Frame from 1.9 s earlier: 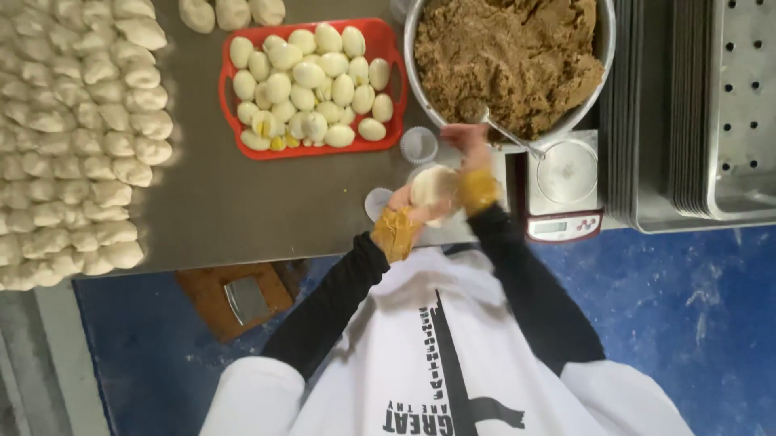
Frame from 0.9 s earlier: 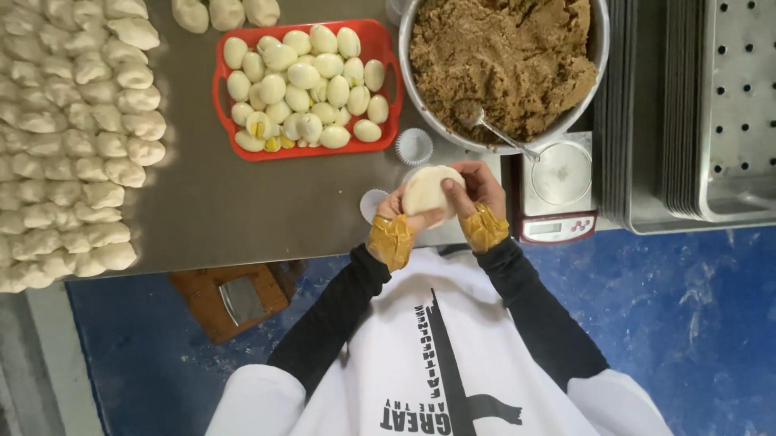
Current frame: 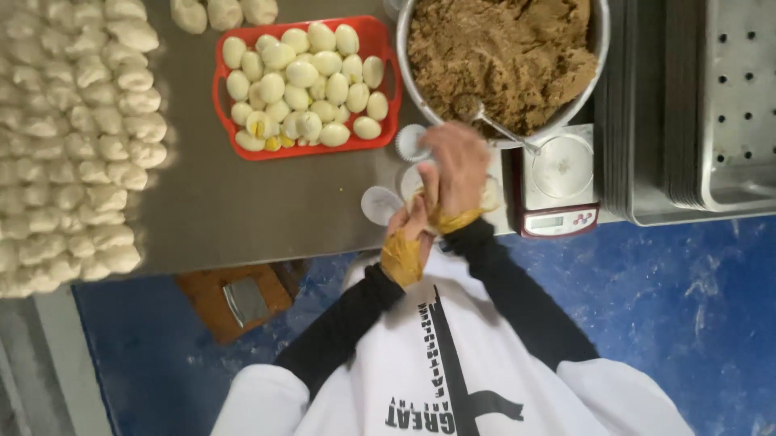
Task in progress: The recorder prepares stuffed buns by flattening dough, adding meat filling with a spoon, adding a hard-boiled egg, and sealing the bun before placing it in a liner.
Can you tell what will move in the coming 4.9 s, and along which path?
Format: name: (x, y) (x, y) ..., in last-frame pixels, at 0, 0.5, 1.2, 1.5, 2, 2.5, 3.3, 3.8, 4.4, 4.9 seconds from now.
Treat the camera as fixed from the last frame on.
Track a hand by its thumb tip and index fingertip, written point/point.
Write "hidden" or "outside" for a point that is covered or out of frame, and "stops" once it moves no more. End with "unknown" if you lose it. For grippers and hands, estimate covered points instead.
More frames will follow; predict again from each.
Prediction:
round dough wrapper (bun): (424, 200) (424, 201) (410, 201) (405, 199) (390, 187) (376, 188) (405, 137) (418, 130) (414, 142) (394, 167)
metal spoon: (500, 126) (500, 126) (500, 126) (488, 128) (470, 82) (451, 103) (481, 124) (436, 142) (473, 120) (469, 102)
left hand: (414, 199)/(435, 193) (424, 211)/(425, 194) (410, 209)/(409, 192) (401, 202)/(401, 189) (386, 193)/(385, 177) (374, 191)/(369, 175) (387, 132)/(396, 123) (397, 122)/(410, 114) (410, 147)/(406, 128) (392, 173)/(389, 153)
right hand: (427, 161)/(432, 134) (438, 202)/(442, 175) (492, 168)/(505, 143) (517, 159)/(513, 140) (490, 128)/(481, 94) (462, 129)/(457, 103) (500, 134)/(486, 120) (472, 182)/(455, 147) (504, 163)/(492, 138) (484, 126)/(481, 109)

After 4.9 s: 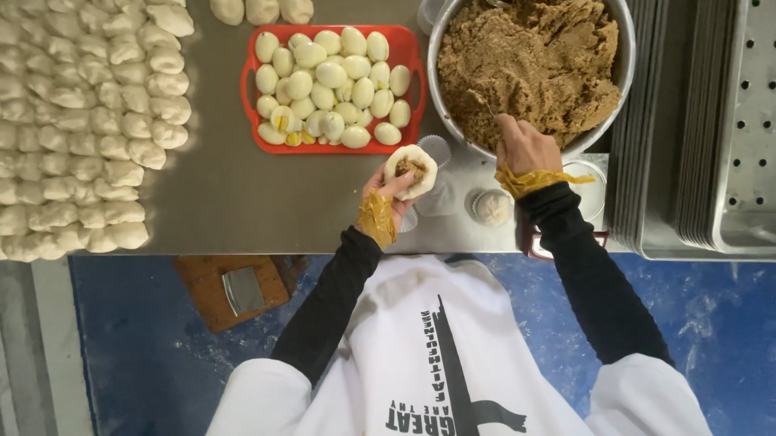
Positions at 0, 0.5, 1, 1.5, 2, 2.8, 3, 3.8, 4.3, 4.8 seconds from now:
round dough wrapper (bun): (410, 171) (404, 177) (408, 172) (434, 153) (431, 155) (420, 172) (390, 202) (342, 230) stops
metal spoon: (492, 114) (480, 122) (505, 130) (462, 167) (459, 173) (513, 120) (501, 129) (528, 139) stops
left hand: (408, 177)/(406, 156) (402, 182)/(400, 162) (403, 176)/(404, 158) (416, 144)/(429, 135) (425, 153)/(424, 138) (414, 172)/(415, 156) (389, 198)/(389, 186) (338, 229)/(338, 214) stops
right hand: (502, 139)/(501, 122) (491, 140)/(491, 129) (536, 139)/(517, 132) (492, 203)/(477, 174) (490, 209)/(475, 181) (531, 164)/(524, 141) (523, 160)/(516, 141) (368, 141)/(361, 117) (371, 140)/(361, 121) (371, 138)/(367, 117)

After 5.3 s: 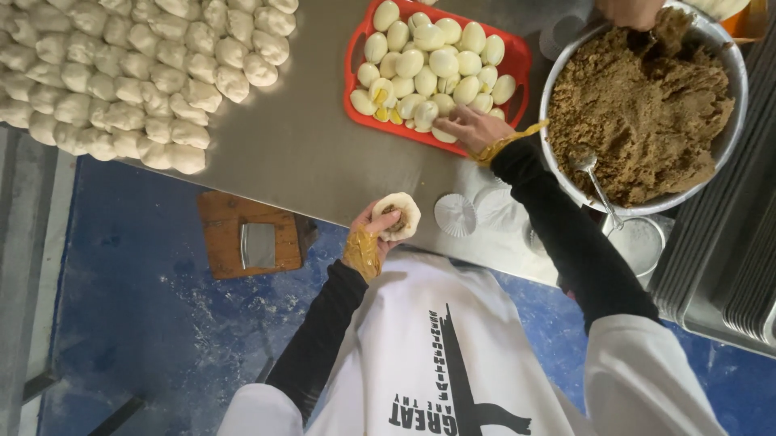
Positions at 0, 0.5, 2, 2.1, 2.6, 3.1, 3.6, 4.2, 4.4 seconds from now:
round dough wrapper (bun): (396, 216) (396, 216) (413, 192) (419, 194) (441, 201) (448, 207) (458, 204) (426, 213) (420, 214)
boiled egg wedge: hidden hidden (447, 143) (442, 167) (453, 194) hidden hidden (428, 208) (421, 208)
left hand: (394, 214)/(396, 202) (394, 215)/(396, 201) (397, 180)/(411, 176) (401, 179)/(417, 175) (436, 198)/(446, 181) (446, 201)/(453, 185) (453, 199)/(465, 181) (421, 212)/(428, 192) (417, 216)/(421, 191)
right hand: (459, 141)/(434, 123) (455, 141)/(433, 127) (457, 150)/(461, 134) (451, 177)/(452, 158) (458, 206)/(455, 191) (473, 208)/(473, 193) (468, 217)/(467, 200) (462, 143)/(440, 131) (453, 140)/(440, 133)

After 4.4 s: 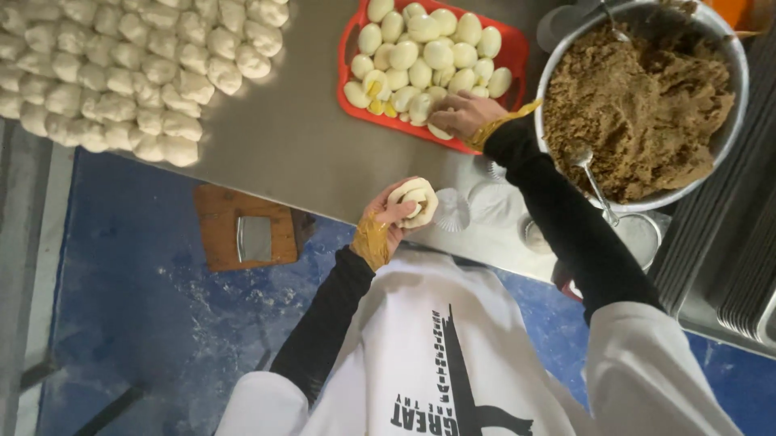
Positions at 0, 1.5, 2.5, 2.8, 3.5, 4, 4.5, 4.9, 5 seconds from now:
round dough wrapper (bun): (413, 202) (412, 200) (422, 189) (430, 190) (431, 190) (433, 187) (438, 186) (422, 189) (423, 184)
boiled egg wedge: (415, 196) (414, 192) (425, 182) (433, 183) hidden hidden (442, 178) (427, 181) (428, 176)
egg yolk piece: hidden hidden (445, 175) (446, 126) (439, 160) (434, 188) (435, 181) (419, 185) (420, 180)
left hand: (411, 204)/(415, 180) (409, 199)/(416, 176) (418, 186)/(425, 166) (427, 189)/(432, 167) (417, 178)/(432, 165) (424, 182)/(439, 158) (425, 183)/(439, 160) (408, 187)/(420, 162) (410, 186)/(420, 160)
right hand: (448, 129)/(435, 122) (449, 135)/(444, 113) (449, 187)/(445, 162) (453, 140)/(453, 120) (434, 195)/(428, 176) (442, 198)/(436, 180) (490, 156)/(491, 158) (456, 123)/(451, 114) (460, 132)/(457, 113)

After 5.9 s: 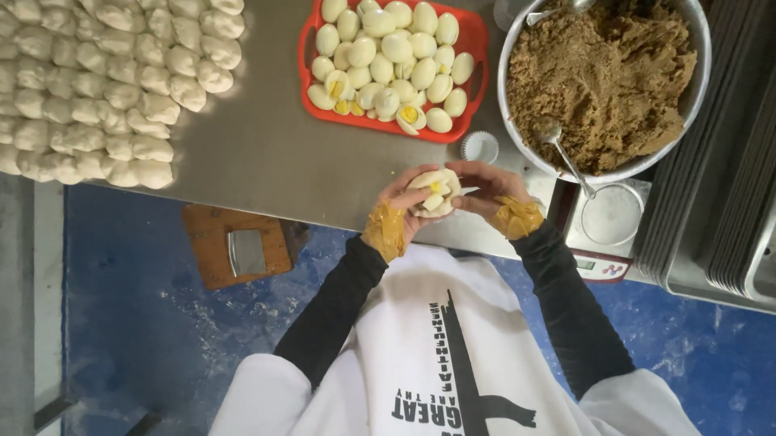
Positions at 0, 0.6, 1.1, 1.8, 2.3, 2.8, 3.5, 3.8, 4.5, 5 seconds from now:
round dough wrapper (bun): (433, 193) (431, 193) (425, 181) (406, 184) (391, 187) (428, 192) (447, 196) (449, 193) (439, 182) (444, 190)
egg yolk piece: (435, 188) (434, 186) (428, 177) (406, 178) (390, 181) (431, 186) hidden hidden hidden hidden
egg white piece: (452, 182) (452, 184) (443, 182) (430, 178) (417, 111) hidden hidden hidden hidden hidden
left hand: (421, 191)/(432, 168) (431, 193)/(435, 167) (417, 183)/(421, 160) (398, 183)/(399, 162) (383, 186)/(383, 164) (423, 192)/(429, 168) (447, 201)/(453, 174) (448, 205)/(457, 174) (443, 183)/(442, 156) (442, 190)/(446, 171)
right hand: (455, 203)/(451, 169) (450, 198)/(456, 177) (431, 204)/(438, 189) (431, 184)/(437, 175) (420, 117)/(419, 106) (450, 197)/(449, 174) (466, 204)/(469, 188) (459, 206)/(462, 188) (456, 206)/(463, 190) (462, 200)/(474, 185)

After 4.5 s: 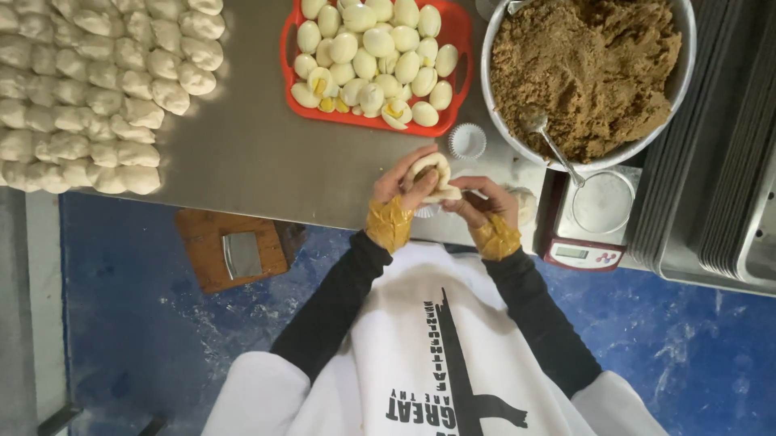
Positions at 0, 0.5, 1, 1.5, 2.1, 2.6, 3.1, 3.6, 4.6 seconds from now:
round dough wrapper (bun): (432, 178) (437, 186) (436, 183) (443, 182) (437, 176) (433, 192) (430, 191) (439, 185) (444, 195)
left hand: (435, 178)/(434, 151) (435, 186)/(439, 166) (434, 187)/(441, 160) (439, 187)/(452, 156) (412, 157)/(444, 155) (413, 157)/(442, 178) (412, 148)/(450, 177) (407, 152)/(444, 166) (422, 153)/(463, 176)

